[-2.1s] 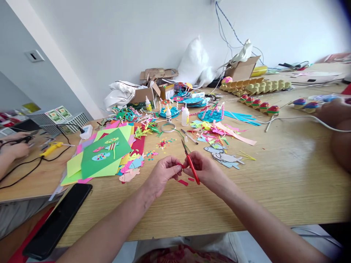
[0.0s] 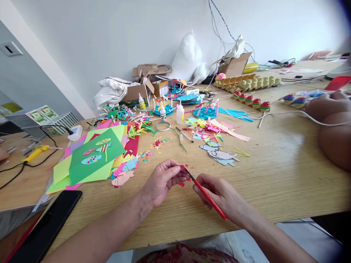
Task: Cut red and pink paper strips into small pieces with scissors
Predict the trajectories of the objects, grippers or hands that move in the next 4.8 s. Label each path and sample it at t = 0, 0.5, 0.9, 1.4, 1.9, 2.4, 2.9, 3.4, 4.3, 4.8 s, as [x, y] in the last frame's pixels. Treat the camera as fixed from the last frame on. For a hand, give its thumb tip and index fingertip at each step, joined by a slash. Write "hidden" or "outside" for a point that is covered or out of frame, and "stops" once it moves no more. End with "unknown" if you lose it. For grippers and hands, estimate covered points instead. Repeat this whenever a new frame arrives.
red-handled scissors: [203, 191] [207, 190] [206, 190] [191, 164] [188, 162] [183, 166] [196, 186] [202, 186] [202, 176] [188, 163]
small red paper piece: [183, 169] [187, 168] [187, 168] [181, 170] [180, 173] [175, 171] [173, 167] [180, 168] [184, 169] [181, 172]
left hand: [182, 168]/[181, 169] [187, 167]/[186, 169] [186, 168]/[186, 170] [180, 172]/[182, 174] [174, 176]/[182, 171] [177, 173]/[176, 177] [175, 169]/[174, 170] [182, 170]/[181, 171] [186, 170]/[185, 172] [186, 174]/[183, 177]
right hand: [191, 185]/[201, 196] [198, 184]/[206, 195] [198, 184]/[205, 194] [184, 173]/[187, 168] [181, 172]/[184, 166] [175, 170]/[180, 169] [186, 183]/[195, 192] [189, 183]/[200, 192] [193, 180]/[198, 181] [182, 173]/[186, 166]

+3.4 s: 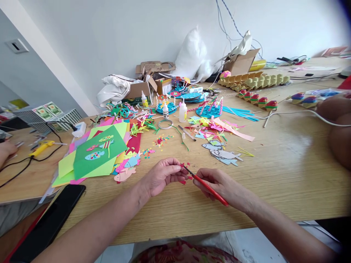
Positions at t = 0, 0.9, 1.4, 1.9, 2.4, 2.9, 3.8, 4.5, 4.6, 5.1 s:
red-handled scissors: [203, 184] [204, 175] [190, 161] [191, 165] [201, 186] [198, 186] [181, 168] [178, 165] [179, 163] [185, 172]
small red paper piece: [182, 166] [186, 167] [182, 170] [180, 169] [181, 163] [180, 165] hidden [173, 174] [173, 172] [169, 169]
left hand: [184, 168]/[183, 169] [188, 168]/[187, 170] [187, 172]/[184, 174] [183, 170]/[182, 174] [182, 164]/[182, 166] [182, 166]/[181, 169] [175, 176]/[172, 177] [175, 177]/[174, 177] [175, 175]/[173, 176] [171, 169]/[170, 172]
right hand: [191, 181]/[202, 190] [195, 178]/[200, 179] [184, 171]/[187, 164] [185, 168]/[187, 169] [192, 180]/[199, 188] [188, 179]/[197, 189] [176, 175]/[179, 172] [174, 171]/[176, 167] [175, 170]/[177, 166] [180, 171]/[185, 176]

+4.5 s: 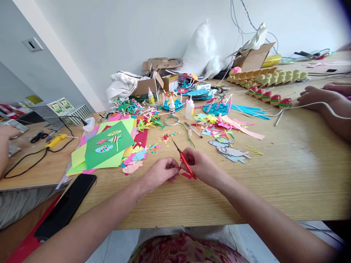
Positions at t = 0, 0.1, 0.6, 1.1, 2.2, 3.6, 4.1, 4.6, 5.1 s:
red-handled scissors: [184, 160] [186, 158] [192, 167] [196, 178] [203, 157] [206, 139] stops
small red paper piece: [179, 168] [179, 166] [176, 162] [179, 160] hidden hidden hidden hidden hidden
left hand: [182, 171]/[180, 171] [182, 169]/[180, 169] [178, 163]/[177, 166] [181, 161]/[179, 163] [179, 164]/[178, 166] [178, 159]/[182, 162] [193, 164]/[194, 167] [196, 169]/[195, 171] [193, 164]/[193, 167]
right hand: [181, 165]/[182, 162] [182, 164]/[184, 161] [186, 165]/[191, 170] [191, 174]/[198, 180] [196, 154]/[201, 161] [203, 137]/[205, 142] stops

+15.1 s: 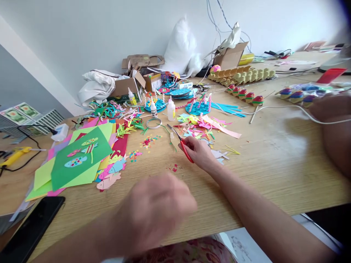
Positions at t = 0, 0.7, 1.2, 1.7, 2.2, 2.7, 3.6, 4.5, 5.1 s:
red-handled scissors: [183, 145] [181, 148] [181, 150] [180, 152] [179, 152] [175, 156] [172, 158] [178, 186] [177, 187]
short red paper strip: [176, 180] [176, 180] [176, 180] [176, 180] [169, 164] [168, 165] [165, 168] [154, 169] [155, 172]
right hand: [181, 144]/[184, 149] [179, 147]/[183, 151] [177, 149]/[182, 153] [177, 151]/[180, 155] [172, 160]/[177, 158] [172, 168]/[174, 160] [167, 171]/[170, 163] [168, 184]/[176, 190] [166, 184]/[175, 191]

